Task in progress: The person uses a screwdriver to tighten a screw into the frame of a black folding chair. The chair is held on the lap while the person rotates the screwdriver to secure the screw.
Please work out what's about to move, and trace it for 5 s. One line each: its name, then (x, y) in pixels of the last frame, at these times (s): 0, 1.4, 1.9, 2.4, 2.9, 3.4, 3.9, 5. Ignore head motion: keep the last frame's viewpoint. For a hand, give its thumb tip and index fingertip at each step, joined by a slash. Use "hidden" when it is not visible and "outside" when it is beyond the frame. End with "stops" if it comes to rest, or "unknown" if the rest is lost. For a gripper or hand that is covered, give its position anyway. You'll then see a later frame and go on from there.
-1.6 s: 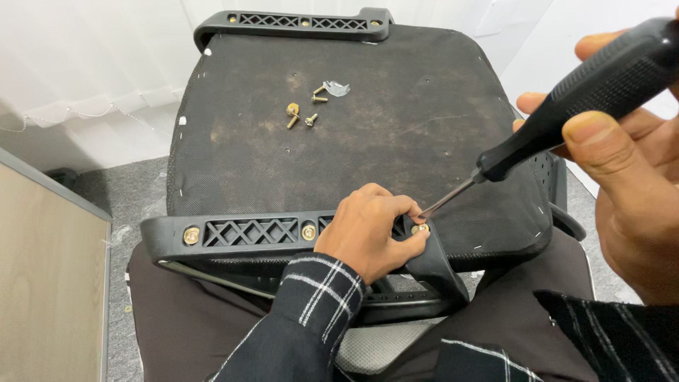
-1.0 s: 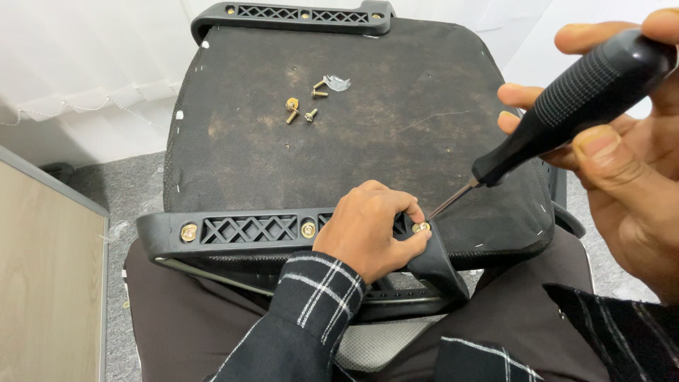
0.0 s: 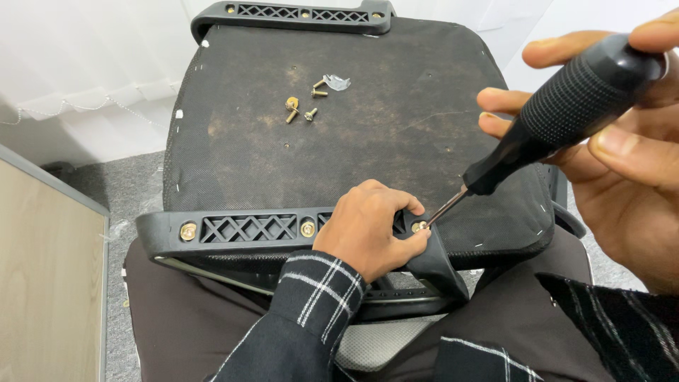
black-handled screwdriver: (543, 129) (529, 131) (527, 126) (529, 132) (516, 127) (516, 123) (517, 123) (518, 133)
right hand: (592, 120)/(585, 35) (571, 137)/(568, 60) (535, 137)/(565, 42) (528, 133)/(575, 38) (508, 134)/(568, 27) (511, 129)/(576, 22) (531, 139)/(575, 27) (528, 139)/(574, 49)

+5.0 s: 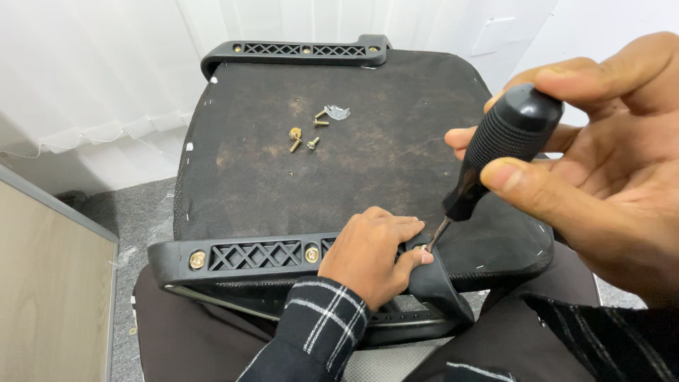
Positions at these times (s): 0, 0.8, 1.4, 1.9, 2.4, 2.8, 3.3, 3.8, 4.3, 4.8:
black-handled screwdriver: (494, 162) (511, 156) (501, 157) (499, 161) (498, 157) (501, 150) (504, 155) stops
left hand: (433, 256)/(422, 230) (425, 254)/(419, 246) (425, 255)/(418, 248) (424, 256)/(420, 248) (432, 259)/(421, 247) (437, 256)/(420, 228) (437, 256)/(418, 250) (438, 255)/(419, 248) (434, 256)/(423, 233) (432, 258)/(417, 231)
right hand: (505, 167)/(536, 89) (537, 163)/(560, 76) (519, 171)/(538, 81) (521, 173)/(538, 93) (500, 174)/(526, 78) (521, 166)/(539, 64) (513, 178)/(541, 73) (516, 167)/(535, 65) (498, 173)/(524, 82) (521, 159)/(532, 71)

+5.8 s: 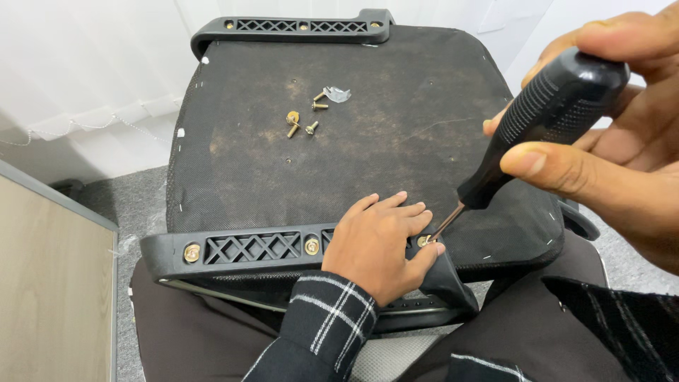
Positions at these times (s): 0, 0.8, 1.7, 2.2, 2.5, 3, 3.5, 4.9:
black-handled screwdriver: (526, 140) (513, 142) (510, 137) (541, 132) (545, 129) (548, 127) (551, 131) (531, 130)
left hand: (438, 249)/(427, 218) (439, 248)/(425, 215) (439, 249)/(426, 218) (439, 249)/(429, 238) (438, 250)/(426, 238) (439, 247)/(425, 235) (440, 245)/(421, 235) (440, 245)/(421, 240)
right hand: (522, 155)/(557, 41) (544, 154)/(542, 55) (536, 147)/(550, 49) (581, 133)/(598, 38) (587, 124)/(589, 41) (591, 124)/(559, 62) (590, 132)/(564, 68) (559, 133)/(568, 49)

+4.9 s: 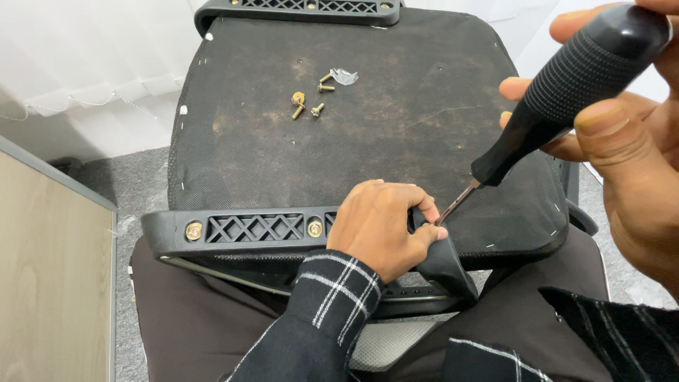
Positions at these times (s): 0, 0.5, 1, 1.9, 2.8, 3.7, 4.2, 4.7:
black-handled screwdriver: (550, 110) (539, 115) (535, 119) (530, 125) (549, 121) (529, 120) (542, 123) (529, 121)
left hand: (444, 231)/(425, 226) (449, 235)/(434, 212) (444, 236)/(429, 226) (445, 235)/(428, 226) (446, 236)/(429, 224) (440, 235)/(427, 225) (439, 231)/(427, 224) (442, 232)/(432, 226)
right hand: (579, 113)/(595, 24) (562, 121)/(596, 20) (575, 132)/(611, 20) (558, 141)/(581, 30) (546, 124)/(588, 35) (542, 121)/(577, 22) (552, 130)/(595, 21) (545, 133)/(560, 26)

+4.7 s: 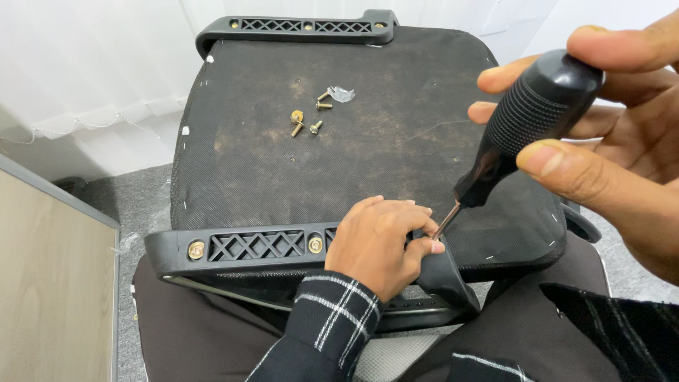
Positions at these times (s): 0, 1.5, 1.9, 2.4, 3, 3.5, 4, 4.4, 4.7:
black-handled screwdriver: (515, 139) (528, 131) (534, 133) (536, 130) (532, 137) (532, 135) (527, 130) (539, 135) (533, 136)
left hand: (439, 244)/(429, 239) (440, 246)/(426, 240) (440, 244)/(428, 242) (434, 243)/(428, 241) (443, 246)/(432, 237) (440, 244)/(426, 242) (440, 240)/(432, 240) (444, 247)/(434, 232) (456, 254)/(426, 204)
right hand: (532, 150)/(538, 51) (552, 134)/(577, 29) (552, 143)/(589, 37) (557, 140)/(589, 44) (518, 156)/(563, 65) (544, 145)/(568, 39) (548, 142)/(561, 44) (536, 152)/(583, 39) (538, 148)/(572, 40)

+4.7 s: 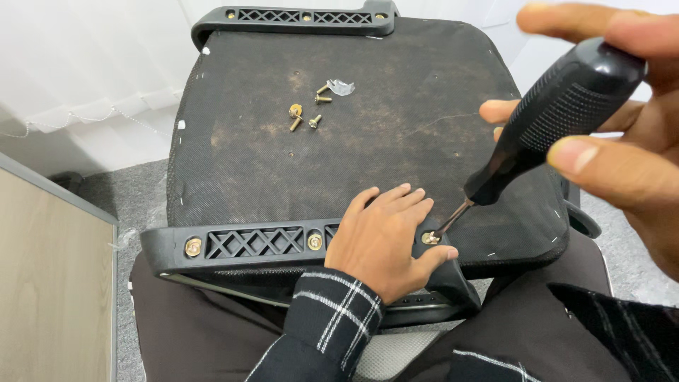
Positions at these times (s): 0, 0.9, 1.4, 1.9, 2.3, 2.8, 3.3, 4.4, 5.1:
black-handled screwdriver: (538, 133) (518, 138) (551, 137) (530, 131) (520, 135) (525, 136) (534, 141) (488, 160) (502, 148)
brass screw: (433, 238) (427, 239) (429, 238) (430, 239) (428, 240) (429, 241) (431, 241) (448, 240) (443, 236)
left hand: (457, 252)/(426, 201) (462, 260)/(410, 189) (461, 261)/(409, 191) (463, 262)/(410, 192) (463, 261)/(409, 193) (462, 261)/(410, 192) (461, 262)/(410, 193) (464, 263)/(411, 196) (440, 241)/(435, 238)
right hand: (542, 145)/(580, 32) (537, 146)/(561, 33) (561, 138)/(565, 65) (560, 134)/(602, 30) (544, 128)/(565, 47) (551, 129)/(565, 37) (558, 141)/(574, 46) (519, 166)/(495, 71) (511, 149)/(520, 58)

